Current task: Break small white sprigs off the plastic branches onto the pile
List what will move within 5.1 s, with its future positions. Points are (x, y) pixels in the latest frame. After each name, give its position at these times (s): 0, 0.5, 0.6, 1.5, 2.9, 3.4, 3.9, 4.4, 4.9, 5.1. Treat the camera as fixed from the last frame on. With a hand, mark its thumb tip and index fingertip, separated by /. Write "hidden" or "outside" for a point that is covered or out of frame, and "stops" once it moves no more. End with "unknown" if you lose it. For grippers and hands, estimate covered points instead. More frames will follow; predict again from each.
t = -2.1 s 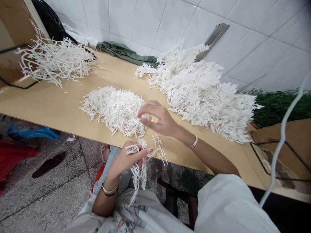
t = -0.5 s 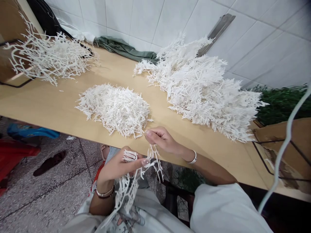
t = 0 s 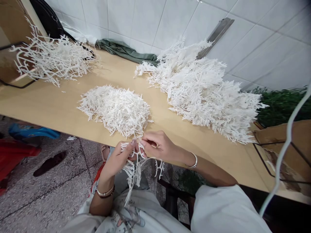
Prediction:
white plastic branch: (136, 163) (139, 166) (140, 166) (138, 168) (131, 170) (129, 181) (114, 181) (124, 168) (124, 167) (126, 169)
left hand: (135, 141)/(140, 157) (147, 154)/(142, 155) (149, 155)/(146, 159) (150, 149)/(146, 170) (140, 154)/(134, 181) (141, 160)/(131, 189) (125, 169)/(115, 205) (131, 147)/(126, 169) (134, 150)/(128, 170) (134, 151)/(131, 172)
right hand: (141, 143)/(149, 150) (141, 150)/(156, 150) (143, 144)/(155, 150) (149, 130)/(163, 140) (143, 144)/(152, 153) (147, 149)/(157, 162) (164, 112)/(171, 126) (142, 112)/(153, 119) (131, 137)/(149, 140) (131, 139)/(148, 142)

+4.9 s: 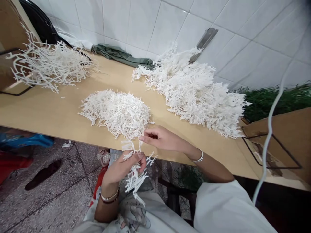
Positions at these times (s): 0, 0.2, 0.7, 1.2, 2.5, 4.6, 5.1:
white plastic branch: (135, 168) (137, 170) (151, 174) (132, 181) (137, 180) (150, 172) (142, 171)
left hand: (143, 152)/(138, 172) (143, 152)/(141, 173) (155, 152)/(155, 173) (140, 160)/(138, 186) (148, 160)/(141, 184) (145, 205)/(160, 141) (151, 155)/(157, 162)
right hand: (139, 139)/(155, 141) (140, 141)/(154, 143) (152, 134)/(165, 142) (150, 113)/(158, 121) (146, 148)/(161, 145) (169, 184)/(174, 207) (159, 207)/(156, 199)

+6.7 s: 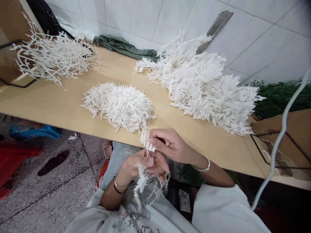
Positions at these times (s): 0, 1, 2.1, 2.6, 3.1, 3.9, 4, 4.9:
white plastic branch: (147, 167) (145, 152) (145, 155) (145, 151) (144, 153) (139, 157) (139, 155) (142, 156)
left hand: (154, 162)/(158, 168) (146, 139)/(155, 162) (145, 154)/(138, 177) (146, 147)/(139, 168) (147, 146)/(142, 167) (139, 155)/(134, 180) (140, 153)/(134, 178) (141, 148)/(134, 172)
right hand: (150, 140)/(157, 148) (154, 140)/(157, 149) (145, 110)/(159, 115) (151, 110)/(152, 116) (149, 131)/(157, 141) (144, 111)/(157, 117) (144, 110)/(156, 116) (144, 128)/(156, 140)

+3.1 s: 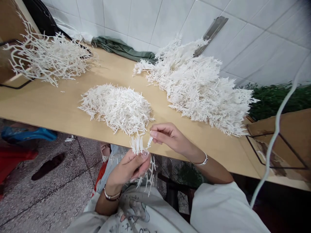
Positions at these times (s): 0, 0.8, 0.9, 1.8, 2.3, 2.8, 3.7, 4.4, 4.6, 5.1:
white plastic branch: (143, 157) (137, 161) (138, 159) (140, 160) (132, 162) (134, 162) (131, 163) (135, 170) (135, 166) (138, 159)
left hand: (146, 149)/(140, 171) (138, 159)/(132, 185) (139, 157)/(132, 183) (140, 152)/(133, 176) (131, 161)/(123, 191) (135, 165)/(128, 193) (133, 158)/(126, 183) (136, 177)/(125, 203) (134, 173)/(125, 198) (140, 167)/(129, 190)
right hand: (148, 134)/(155, 144) (142, 113)/(155, 119) (142, 112)/(155, 119) (142, 132)/(155, 144) (143, 103)/(161, 119) (136, 102)/(146, 110) (123, 144)/(142, 154) (137, 109)/(152, 114) (133, 126)/(146, 135) (139, 147)/(154, 155)

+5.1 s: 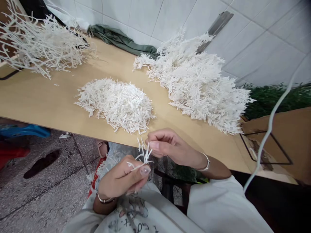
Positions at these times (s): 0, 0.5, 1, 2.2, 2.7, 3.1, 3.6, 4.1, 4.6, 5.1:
white plastic branch: (144, 161) (139, 171) (138, 169) (164, 169) (163, 169) (170, 164) (160, 173) (150, 164) (160, 168) (154, 183)
left hand: (146, 168)/(134, 192) (140, 188)/(130, 213) (129, 148)/(127, 175) (148, 146)/(169, 138) (155, 149)/(166, 140) (157, 152)/(161, 167) (144, 155)/(152, 169) (137, 145)/(143, 161) (133, 145)/(120, 125) (142, 168)/(159, 169)
right hand: (147, 148)/(162, 156) (160, 96)/(170, 110) (143, 103)/(158, 111) (188, 166)/(178, 168) (164, 156)/(181, 168) (195, 135)/(202, 158) (152, 105)/(157, 112) (152, 122)/(155, 133) (155, 155)/(172, 158) (150, 164)/(163, 170)

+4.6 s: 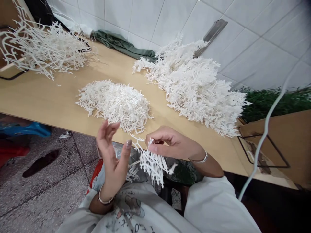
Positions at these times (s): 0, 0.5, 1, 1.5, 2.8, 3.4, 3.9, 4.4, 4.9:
white plastic branch: (151, 162) (145, 177) (134, 166) (135, 158) (140, 164) (135, 160) (131, 168) (127, 173) (136, 177)
left hand: (127, 142)/(115, 123) (135, 163)/(153, 165) (143, 155)/(152, 163) (145, 150)/(153, 157) (148, 150)/(156, 162) (146, 147)/(152, 161) (141, 167)/(147, 186) (130, 177)/(130, 190) (143, 173)/(145, 194)
right hand: (147, 150)/(163, 153) (141, 157)/(153, 164) (139, 143)/(143, 146) (145, 145)/(147, 146) (148, 116)/(156, 119) (136, 146)/(142, 143) (135, 161)/(148, 160) (134, 153)/(146, 166) (135, 112)/(150, 123)

